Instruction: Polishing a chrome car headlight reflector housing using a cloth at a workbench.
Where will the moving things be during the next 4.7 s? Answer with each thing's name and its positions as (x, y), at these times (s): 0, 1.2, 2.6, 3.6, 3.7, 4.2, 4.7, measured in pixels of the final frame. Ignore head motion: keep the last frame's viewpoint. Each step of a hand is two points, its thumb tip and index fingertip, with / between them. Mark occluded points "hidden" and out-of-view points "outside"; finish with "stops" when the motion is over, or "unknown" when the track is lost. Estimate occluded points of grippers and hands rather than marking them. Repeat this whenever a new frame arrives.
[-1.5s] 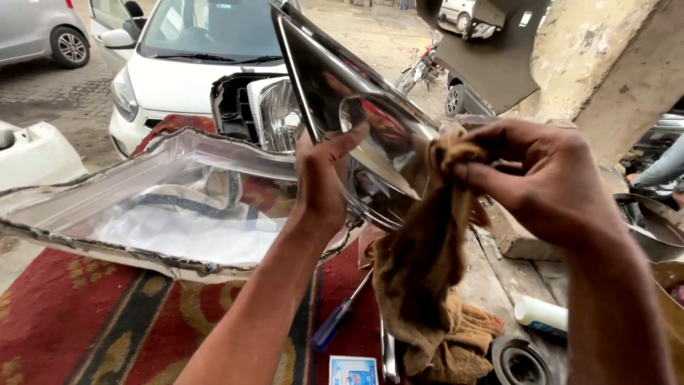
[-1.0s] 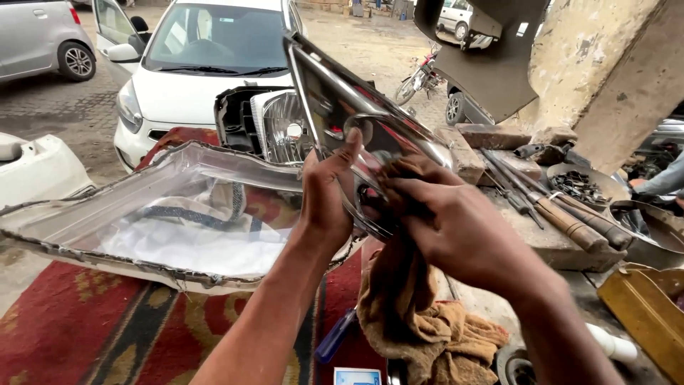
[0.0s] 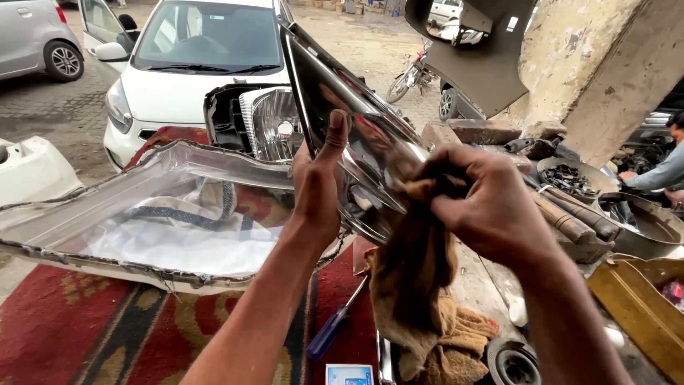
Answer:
chrome headlight reflector housing: (361, 139) (394, 162) (349, 155) (348, 134) (364, 140) (382, 152) (369, 142)
brown rag: (411, 273) (394, 295) (409, 308) (406, 328) stops
clear headlight lens cover: (171, 216) (171, 216) (171, 216) (137, 245) (137, 254) (162, 258) (130, 261)
left hand: (337, 119)/(314, 132) (335, 137)/(347, 170) (269, 111)/(311, 124) (219, 90)/(249, 91) (234, 88)/(267, 94) (276, 96)/(314, 116) (258, 86)/(298, 90)
right hand: (416, 199)/(414, 195) (357, 222)/(351, 194) (434, 250)/(415, 256) (334, 222)/(328, 245) (306, 212)/(305, 246) (308, 249)/(304, 214) (339, 188)/(340, 171)

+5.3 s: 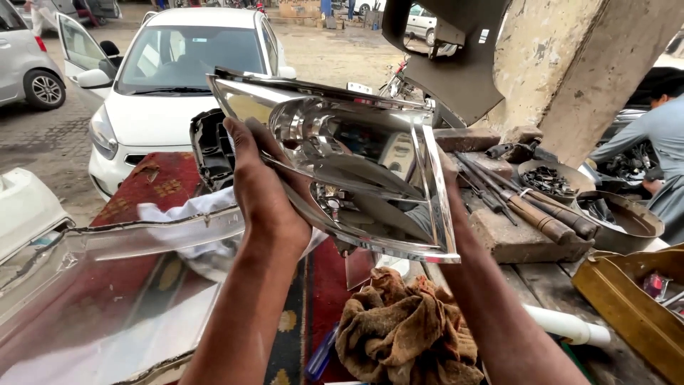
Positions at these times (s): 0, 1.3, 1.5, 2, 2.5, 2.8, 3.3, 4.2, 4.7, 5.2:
chrome headlight reflector housing: (344, 163) (313, 147) (306, 144) (304, 142) (307, 145) (305, 146) (282, 136) (296, 148) (262, 126) (278, 131)
white cloth with blue stripes: (208, 235) (362, 260) (394, 245) (359, 259) (392, 259) (429, 228) (384, 271) (403, 261) (432, 211) (438, 236)
left hand: (228, 127)/(257, 124) (188, 121)/(229, 120) (178, 120)/(222, 120) (176, 118)/(218, 120) (183, 120)/(225, 124) (178, 122)/(222, 117) (147, 120)/(190, 122) (201, 105)/(208, 93) (141, 78)/(172, 82) (163, 95)/(186, 79)
right hand: (427, 143)/(418, 143) (375, 235)/(375, 225) (465, 186)/(463, 185) (348, 255)/(356, 255) (331, 235)/(334, 245) (441, 175)/(429, 186) (432, 228)/(418, 208) (448, 195)/(438, 207) (457, 126)/(442, 142) (463, 225)/(454, 248)

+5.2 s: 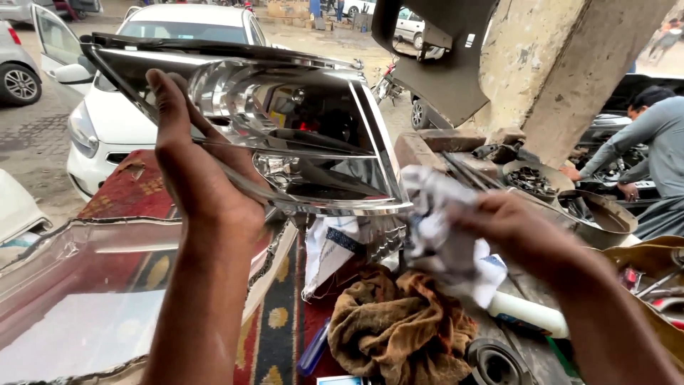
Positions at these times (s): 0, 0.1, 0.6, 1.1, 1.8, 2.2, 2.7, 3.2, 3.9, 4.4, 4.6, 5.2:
chrome headlight reflector housing: (273, 123) (258, 121) (270, 122) (281, 129) (269, 125) (237, 117) (237, 123) (238, 118) (237, 117) (239, 116) (226, 114) (304, 131)
white cloth with blue stripes: (427, 230) (455, 218) (431, 265) (455, 255) (447, 261) (441, 254) (385, 250) (457, 181) (415, 248) (428, 234) (498, 195) (429, 247)
left hand: (157, 82)/(178, 69) (143, 77)/(169, 66) (155, 81)/(183, 70) (195, 93)/(204, 84) (168, 91)/(186, 79) (128, 85)/(142, 78) (137, 90)/(157, 84) (158, 86)/(189, 136) (155, 87)/(174, 78) (152, 84)/(167, 75) (135, 85)/(149, 77) (256, 110)/(285, 149)
right hand: (452, 219)/(443, 242) (507, 173)/(495, 179) (451, 239)/(452, 250) (479, 182)/(486, 208) (479, 225)/(476, 237) (447, 214)/(449, 174) (356, 272)/(363, 288) (558, 63)/(525, 66) (425, 216)/(426, 189) (487, 155)/(488, 164) (541, 116)/(551, 118) (387, 207)/(382, 212)

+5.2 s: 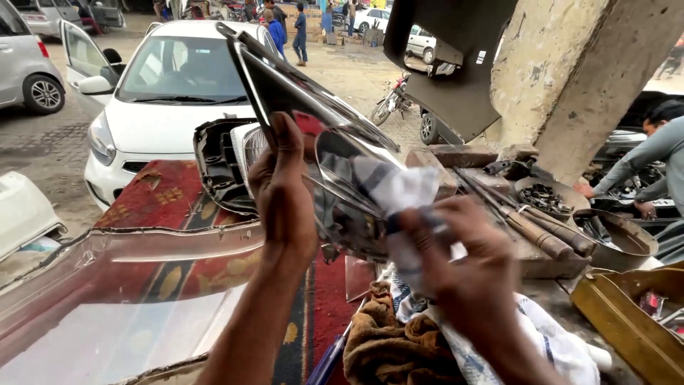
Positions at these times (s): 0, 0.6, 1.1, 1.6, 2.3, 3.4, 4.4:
chrome headlight reflector housing: (326, 150) (340, 153) (325, 161) (337, 156) (340, 170) (329, 170) (338, 166)
white cloth with blue stripes: (449, 267) (480, 303) (478, 304) (497, 317) (489, 324) (492, 316) (469, 309)
left hand: (282, 129)/(307, 166) (285, 129)/(297, 176) (266, 130)/(284, 165) (290, 134)/(304, 144) (284, 142)/(300, 172) (268, 138)/(284, 134) (286, 142)/(297, 188)
right hand: (407, 226)/(401, 230) (353, 289)/(355, 228) (384, 290)/(372, 254) (377, 253)/(376, 240) (384, 302)/(360, 244) (395, 285)/(386, 266) (347, 297)/(351, 224)

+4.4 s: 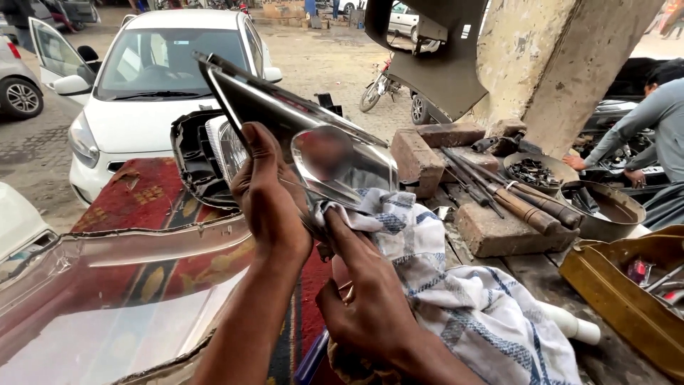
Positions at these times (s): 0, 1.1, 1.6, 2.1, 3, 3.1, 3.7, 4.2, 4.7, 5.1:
white cloth with blue stripes: (454, 287) (460, 287) (456, 283) (455, 282) (455, 284) (458, 284) (458, 284) (478, 319) (471, 292) (459, 287)
left hand: (251, 125)/(268, 174) (242, 137)/(247, 119) (236, 131)/(249, 115) (235, 132)/(245, 114) (246, 126)/(268, 159) (249, 127)/(269, 155) (259, 121)/(271, 169) (226, 122)/(244, 113) (243, 127)/(263, 125) (253, 129)/(276, 124)
right hand: (330, 283)/(329, 208) (338, 261)/(336, 215) (320, 277)/(322, 210) (321, 275)/(315, 218) (334, 278)/(344, 247) (335, 276)/(346, 249) (328, 275)/(330, 242) (423, 259)/(415, 247) (344, 262)/(339, 219) (335, 300)/(322, 216)

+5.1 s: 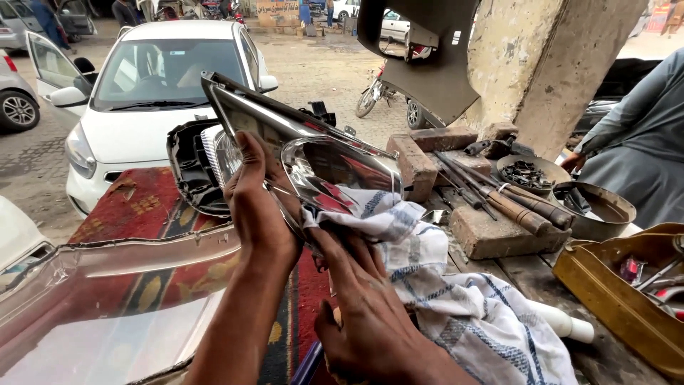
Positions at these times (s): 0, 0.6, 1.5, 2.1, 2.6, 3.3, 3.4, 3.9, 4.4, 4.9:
chrome headlight reflector housing: (310, 158) (311, 167) (290, 169) (295, 165) (318, 168) (305, 171) (304, 170) (298, 173) (283, 160) (301, 162)
white cloth with blue stripes: (449, 289) (451, 292) (481, 290) (475, 293) (474, 298) (480, 304) (482, 310) (486, 305) (472, 314) (471, 332)
left hand: (245, 139)/(269, 134) (246, 144)/(257, 136) (201, 142)/(213, 132) (220, 141)/(229, 121) (260, 143)/(269, 138) (232, 146)/(240, 123) (233, 145)/(240, 123) (215, 146)/(224, 123) (198, 139)/(207, 115) (217, 132)/(229, 108)
right hand: (328, 305)/(314, 223) (327, 284)/(331, 233) (389, 270)/(376, 252) (369, 265)/(357, 249) (368, 261)/(337, 253) (375, 261)/(360, 255) (379, 261)/(363, 255) (401, 261)/(384, 258) (433, 251)/(430, 240) (421, 259)/(412, 248)

